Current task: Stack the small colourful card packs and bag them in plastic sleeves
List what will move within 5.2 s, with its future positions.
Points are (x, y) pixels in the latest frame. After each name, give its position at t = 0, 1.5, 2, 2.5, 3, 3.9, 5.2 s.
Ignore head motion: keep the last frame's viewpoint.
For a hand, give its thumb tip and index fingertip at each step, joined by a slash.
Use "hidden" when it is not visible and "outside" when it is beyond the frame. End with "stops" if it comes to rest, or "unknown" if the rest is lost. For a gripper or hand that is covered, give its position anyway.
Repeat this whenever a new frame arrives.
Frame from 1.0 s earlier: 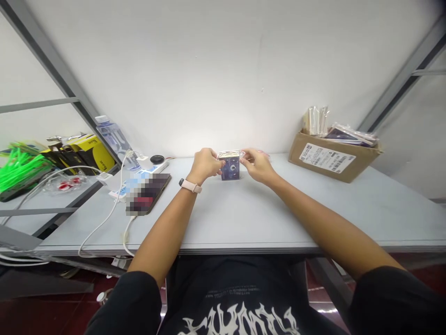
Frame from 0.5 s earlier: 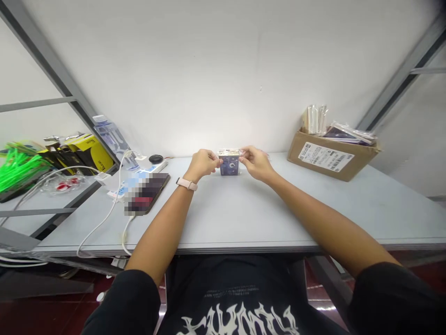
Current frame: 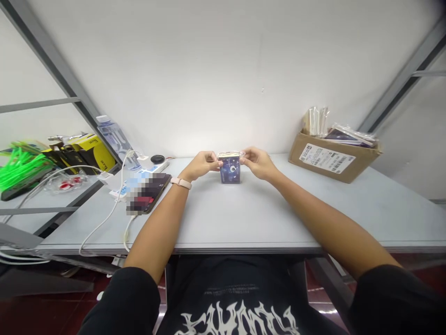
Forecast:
sleeved stack of blue and red card packs: (230, 168) (237, 161) (238, 163) (235, 161) (237, 171) (192, 162) (183, 163)
left hand: (226, 164)/(215, 165) (235, 161)/(237, 154) (229, 168)/(240, 161) (228, 166)/(238, 162) (234, 175)/(241, 168) (203, 172)/(211, 162) (209, 174)/(204, 169)
right hand: (236, 160)/(239, 156) (246, 149)/(240, 156) (239, 158)/(240, 158) (237, 159)/(239, 163) (234, 163)/(237, 169) (263, 158)/(262, 158) (259, 162)/(256, 161)

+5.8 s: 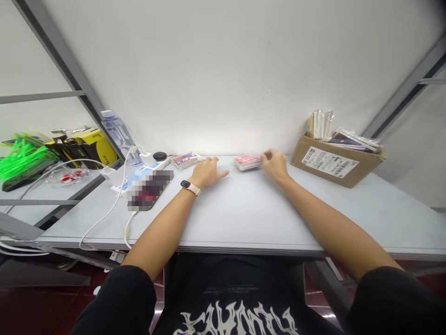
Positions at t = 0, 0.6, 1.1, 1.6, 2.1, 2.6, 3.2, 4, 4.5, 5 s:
stack of colourful card packs: (247, 162) (232, 167) (225, 164) (228, 164) (229, 164) (230, 164) (232, 166) (233, 165) (235, 164) (236, 163)
clear plastic sleeve: (249, 162) (235, 166) (231, 164) stops
left hand: (228, 171)/(218, 161) (235, 179)/(227, 167) (225, 176)/(221, 159) (222, 172)/(224, 158) (225, 172)/(225, 158) (226, 174)/(226, 158) (228, 173)/(230, 159) (229, 175)/(232, 160) (228, 175)/(231, 159) (227, 175)/(229, 158)
right hand: (263, 156)/(261, 157) (247, 150)/(254, 155) (253, 160)/(254, 156) (243, 163)/(242, 163) (242, 163)/(242, 166) (244, 159)/(243, 163) (240, 163)/(244, 165) (238, 164)/(241, 167) (245, 162)/(246, 164) (244, 156)/(249, 162)

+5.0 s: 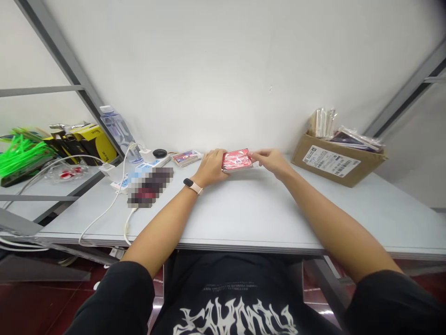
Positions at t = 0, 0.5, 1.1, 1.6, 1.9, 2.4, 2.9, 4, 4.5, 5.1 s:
stack of colourful card packs: (237, 161) (238, 160) (246, 154) (252, 149) (254, 149) (265, 143) (254, 162) (245, 184) stops
clear plastic sleeve: (232, 162) (232, 162) (228, 162) (232, 162) (232, 161) (232, 156) (221, 155) (222, 154) (225, 156) (228, 149)
left hand: (227, 172)/(229, 156) (227, 173)/(230, 155) (227, 171)/(227, 153) (228, 172)/(227, 154) (228, 171)/(227, 153) (224, 169)/(221, 151) (215, 165)/(211, 151) (218, 165)/(212, 151) (220, 167)/(214, 151) (219, 159)/(221, 144)
right hand: (246, 154)/(250, 160) (246, 156)/(250, 160) (254, 147)/(260, 153) (262, 141)/(264, 145) (264, 139)/(267, 144) (277, 136)/(279, 142) (254, 156)/(256, 153) (242, 178)/(243, 173) (244, 183)/(242, 174) (256, 151)/(252, 154)

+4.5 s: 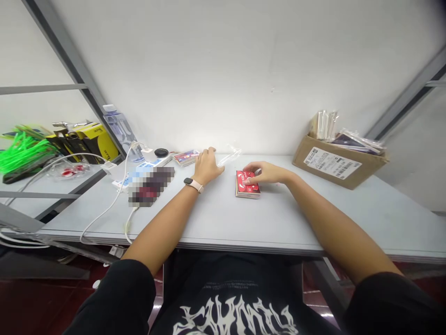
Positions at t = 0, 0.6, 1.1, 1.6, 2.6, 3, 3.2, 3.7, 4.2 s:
clear plastic sleeve: (226, 156) (230, 149) (251, 147) (256, 150) (232, 151) (241, 164) (240, 163) stops
left hand: (222, 167)/(216, 152) (220, 160)/(222, 144) (239, 148)/(252, 138) (248, 148)/(261, 139) (232, 166)/(223, 151) (238, 178)/(233, 160) (239, 178)/(234, 162) stops
right hand: (245, 183)/(243, 174) (258, 151)/(254, 154) (265, 156)/(254, 155) (263, 156)/(260, 153) (267, 154)/(273, 155) (280, 146)/(283, 149) (282, 129)/(283, 137) (264, 117)/(266, 126) (269, 112)/(269, 129)

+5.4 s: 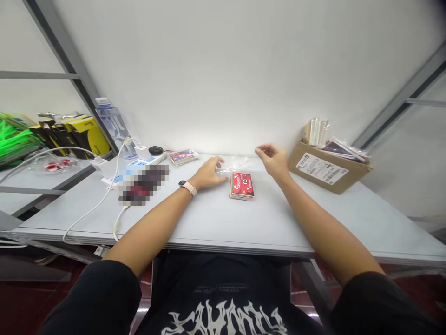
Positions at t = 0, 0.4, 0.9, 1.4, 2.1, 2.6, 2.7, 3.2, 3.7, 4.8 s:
clear plastic sleeve: (233, 165) (233, 163) (223, 153) (225, 160) (223, 161) (225, 158) (224, 157) (218, 159) stops
left hand: (228, 179)/(224, 165) (229, 176)/(223, 161) (224, 166)/(216, 157) (222, 169)/(215, 158) (221, 169)/(216, 155) (222, 166)/(218, 153) stops
right hand: (255, 151)/(256, 152) (254, 155)/(253, 158) (249, 168)/(250, 175) (256, 169)/(255, 172) (263, 184)/(270, 186) (273, 168)/(278, 168) (274, 165)/(277, 166) (247, 168)/(248, 168) (239, 176)/(240, 171) (239, 170)/(241, 171)

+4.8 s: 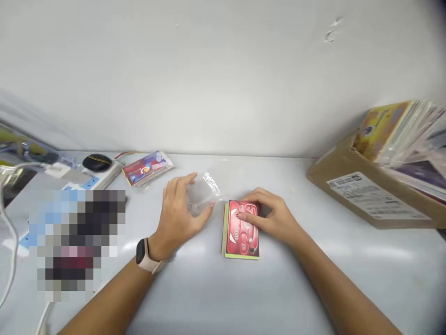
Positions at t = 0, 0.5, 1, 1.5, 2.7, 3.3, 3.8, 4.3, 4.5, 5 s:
clear plastic sleeve: (206, 189) (208, 193) (211, 199) (210, 198) (216, 219) (207, 205) (207, 204) (212, 204) (211, 205) (215, 211)
red card pack: (243, 229) (249, 233) (276, 199) (253, 218) (210, 226) (198, 210) (198, 208) (201, 208) (202, 208) (205, 216)
yellow-green card pack: hidden (237, 275) (237, 275) (237, 275) (237, 275) (240, 245) (242, 239) (263, 206) (251, 209) (234, 214)
left hand: (209, 202)/(199, 176) (207, 205)/(194, 181) (212, 221)/(201, 193) (213, 218)/(201, 190) (223, 235)/(216, 206) (217, 231)/(205, 195) (216, 227)/(203, 195) (216, 226)/(204, 197) (216, 225)/(206, 197) (221, 227)/(214, 198)
right hand: (238, 216)/(241, 210) (248, 210)/(256, 211) (298, 192)/(297, 191) (272, 214)/(274, 203) (239, 221)/(230, 219) (240, 236)/(243, 214) (245, 222)/(254, 210) (277, 193)/(281, 195) (264, 195)/(269, 197) (249, 201)/(257, 194)

